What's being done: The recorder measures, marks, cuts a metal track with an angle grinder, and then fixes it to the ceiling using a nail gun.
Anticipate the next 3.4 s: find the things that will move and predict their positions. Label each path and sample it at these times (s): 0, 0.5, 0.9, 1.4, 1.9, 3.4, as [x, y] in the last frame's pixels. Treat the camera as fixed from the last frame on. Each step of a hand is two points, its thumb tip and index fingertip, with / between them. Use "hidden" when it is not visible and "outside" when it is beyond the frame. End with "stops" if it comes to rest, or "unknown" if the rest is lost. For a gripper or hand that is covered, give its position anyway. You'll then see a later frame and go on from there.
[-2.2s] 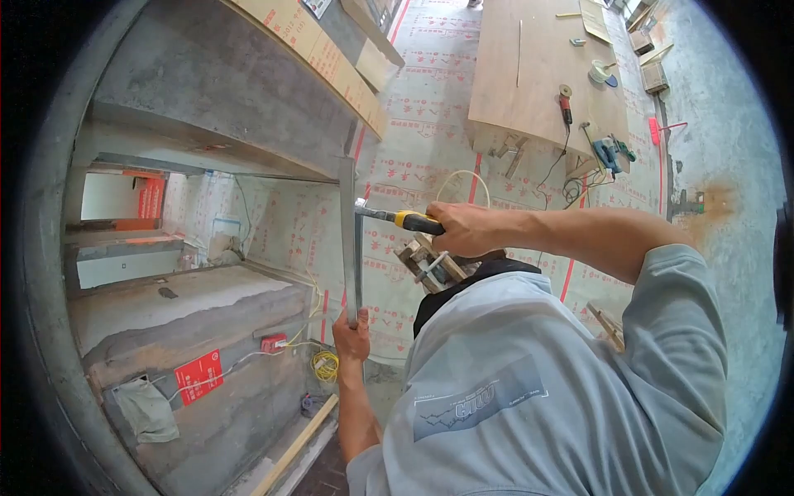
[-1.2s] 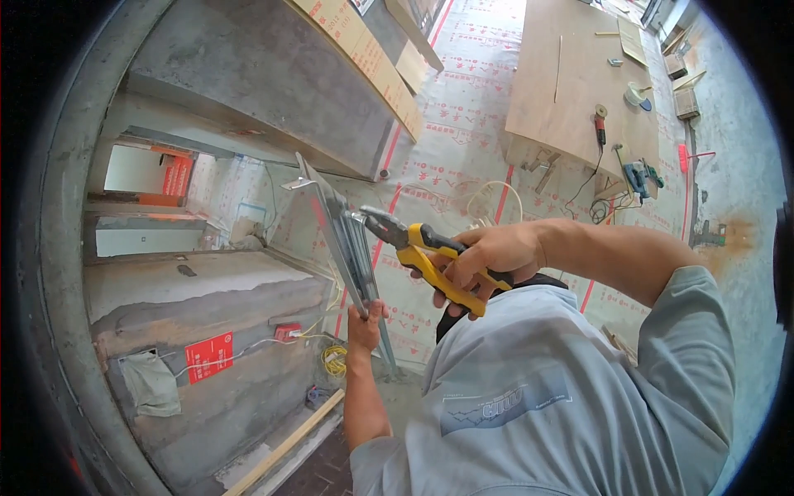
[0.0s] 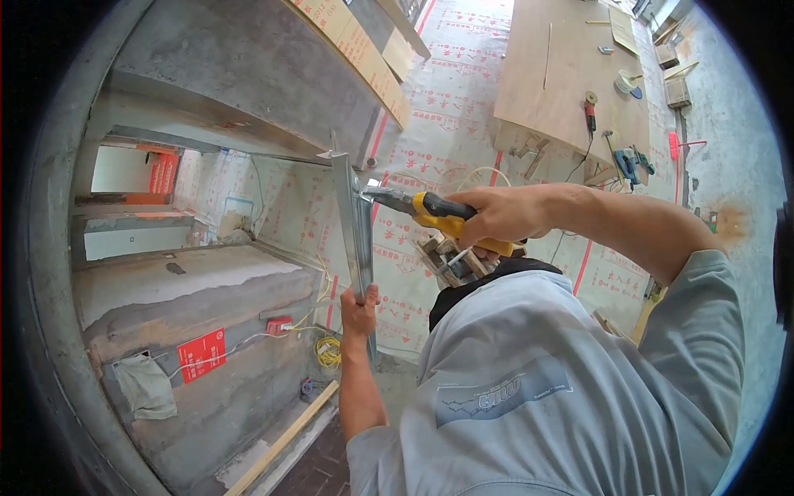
long silver metal track: [356, 242] [360, 245] [348, 246] [321, 247] [343, 236] [347, 212]
yellow and black pliers: [434, 212] [438, 226] [436, 230] [442, 184] [424, 198] [418, 79]
left hand: [374, 283]/[375, 300] [375, 285]/[376, 301] [371, 284]/[375, 294] [346, 275]/[372, 280] [364, 277]/[389, 283] [399, 251]/[396, 279]
right hand: [455, 246]/[449, 236] [463, 262]/[455, 261] [458, 261]/[439, 258] [467, 225]/[466, 224] [443, 210]/[435, 231] [462, 111]/[442, 71]

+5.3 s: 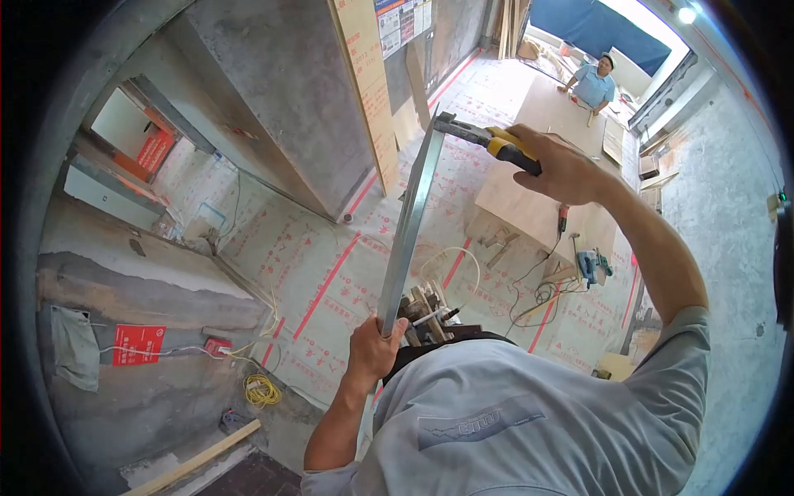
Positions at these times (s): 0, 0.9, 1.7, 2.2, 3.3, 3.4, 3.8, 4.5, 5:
long silver metal track: [397, 267] [401, 278] [387, 250] [390, 261] [376, 266] [375, 266] [382, 268] [355, 276] [341, 302]
yellow and black pliers: [494, 141] [486, 130] [520, 212] [529, 221] [496, 219] [495, 222] [494, 223] [508, 290] [439, 339]
left hand: [405, 319]/[390, 331] [406, 310]/[400, 321] [390, 309]/[358, 304] [390, 317]/[360, 310] [392, 315]/[360, 309] [392, 317]/[356, 304] [398, 319]/[358, 299] [370, 316]/[347, 301] [354, 336]/[355, 354]
right hand: [519, 174]/[513, 145] [517, 146]/[509, 123] [546, 235]/[521, 234] [543, 233]/[525, 239] [501, 233]/[487, 248] [503, 233]/[487, 247] [494, 235]/[486, 247] [499, 306]/[502, 312] [444, 354]/[443, 355]

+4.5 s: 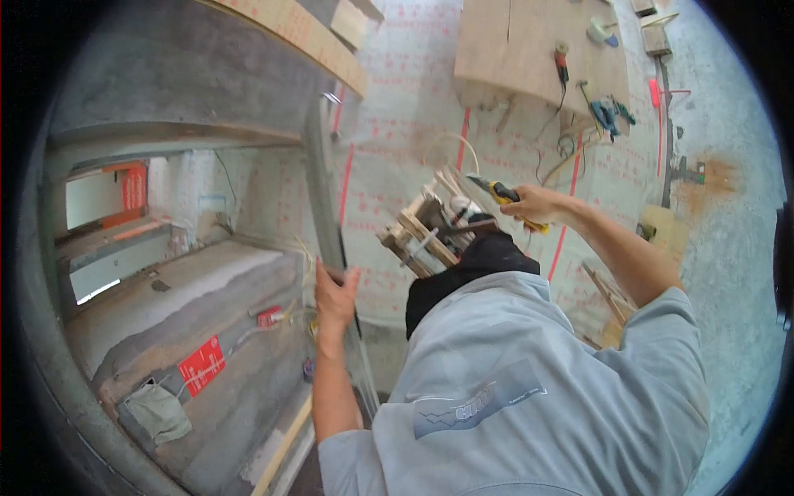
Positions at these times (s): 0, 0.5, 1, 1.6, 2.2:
long silver metal track: [328, 236] [328, 263] [318, 286] [330, 270] [329, 227]
yellow and black pliers: [505, 195] [455, 247] [453, 239] [453, 239] hidden
grey and white marker pen: [421, 244] [421, 244] [421, 244] [421, 244] [440, 243]
left hand: [358, 271]/[331, 263] [350, 297]/[361, 310] [383, 347]/[383, 352] [373, 323]/[374, 331] [365, 316]/[345, 310]
right hand: [500, 213]/[507, 217] [466, 259]/[467, 259] [462, 274]/[460, 269] [455, 221]/[449, 217] [461, 233]/[460, 230]

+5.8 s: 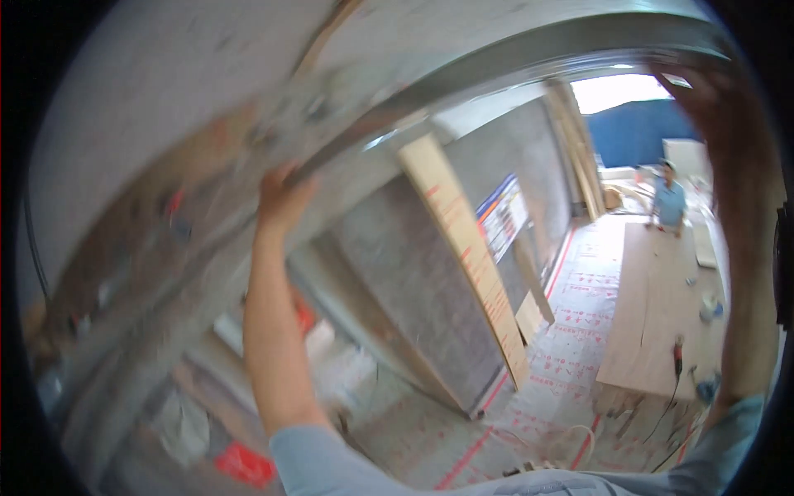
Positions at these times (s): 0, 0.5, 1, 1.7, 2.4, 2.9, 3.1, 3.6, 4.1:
long silver metal track: [478, 72] [545, 27] [554, 21] outside outside outside outside outside outside
grey and white marker pen: [676, 81] hidden hidden [707, 55] hidden [702, 53] [693, 40] hidden hidden
left hand: [314, 177]/[306, 177] [350, 141]/[328, 121] [337, 136]/[326, 142] [323, 139]/[312, 145] [323, 142]/[314, 145] [327, 140]/[319, 145] [324, 136]/[317, 143] [333, 132]/[323, 137] [323, 132]/[309, 146]

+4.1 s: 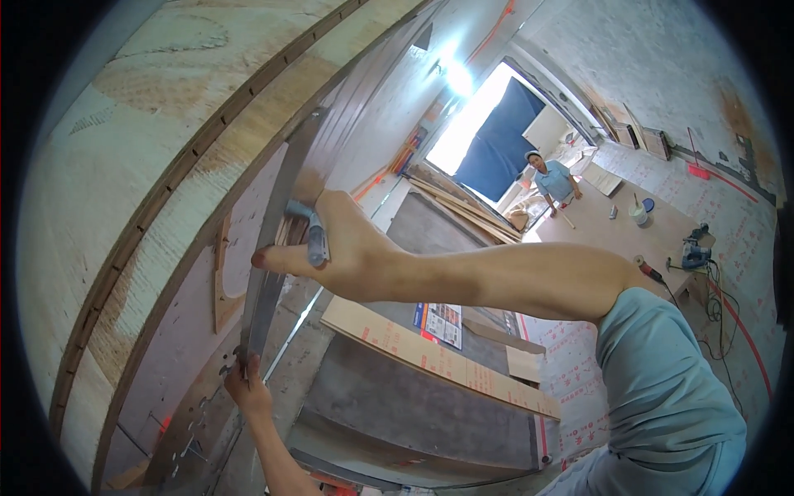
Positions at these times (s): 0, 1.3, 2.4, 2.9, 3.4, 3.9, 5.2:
long silver metal track: [295, 192] [254, 281] [274, 207] [210, 216] [150, 242] [138, 309] [158, 288]
grey and white marker pen: [314, 234] hidden [301, 249] [288, 270] [267, 274] [311, 274] [361, 175]
left hand: [252, 355]/[251, 363] [255, 354]/[248, 356] [257, 350]/[228, 342] [255, 366]/[219, 364] [239, 368]/[220, 369] [242, 359]/[227, 355] [250, 363]/[234, 362]
right hand: [266, 257]/[279, 227] [251, 248]/[252, 226] [264, 286]/[266, 254] [267, 290]/[267, 257] [252, 272]/[247, 251] [305, 270]/[289, 258] [321, 158]/[311, 135]

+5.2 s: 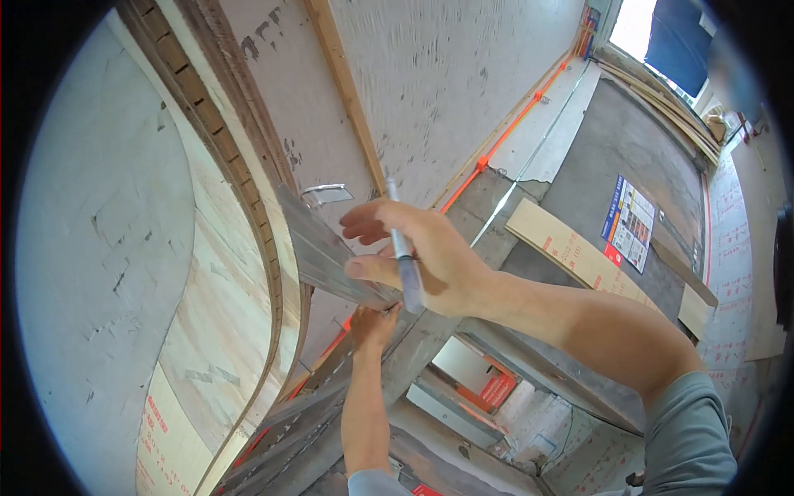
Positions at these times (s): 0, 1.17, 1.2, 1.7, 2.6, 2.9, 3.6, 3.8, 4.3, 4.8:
long silver metal track: [325, 258] [301, 266] [297, 265] [271, 277] [277, 265] [369, 223] [378, 202] [369, 218] [379, 215] [369, 214]
grey and white marker pen: [403, 252] [373, 255] [371, 255] [371, 263] [484, 280] [421, 258] [423, 226] [414, 227] [426, 223] [498, 342]
left hand: [399, 305]/[389, 302] [395, 307]/[385, 305] [394, 307]/[384, 306] [392, 305]/[374, 291] [400, 306]/[388, 303] [402, 307]/[385, 301] [398, 259]/[373, 238] [388, 247]/[360, 229] [394, 249]/[368, 230] [380, 240]/[342, 231]
right hand: [354, 269]/[354, 226] [334, 271]/[339, 249] [333, 272]/[339, 250] [338, 280]/[337, 257] [461, 294]/[461, 278] [380, 286]/[375, 245] [370, 237]/[389, 222] [366, 239]/[384, 220] [370, 228]/[390, 213] [409, 311]/[457, 266]

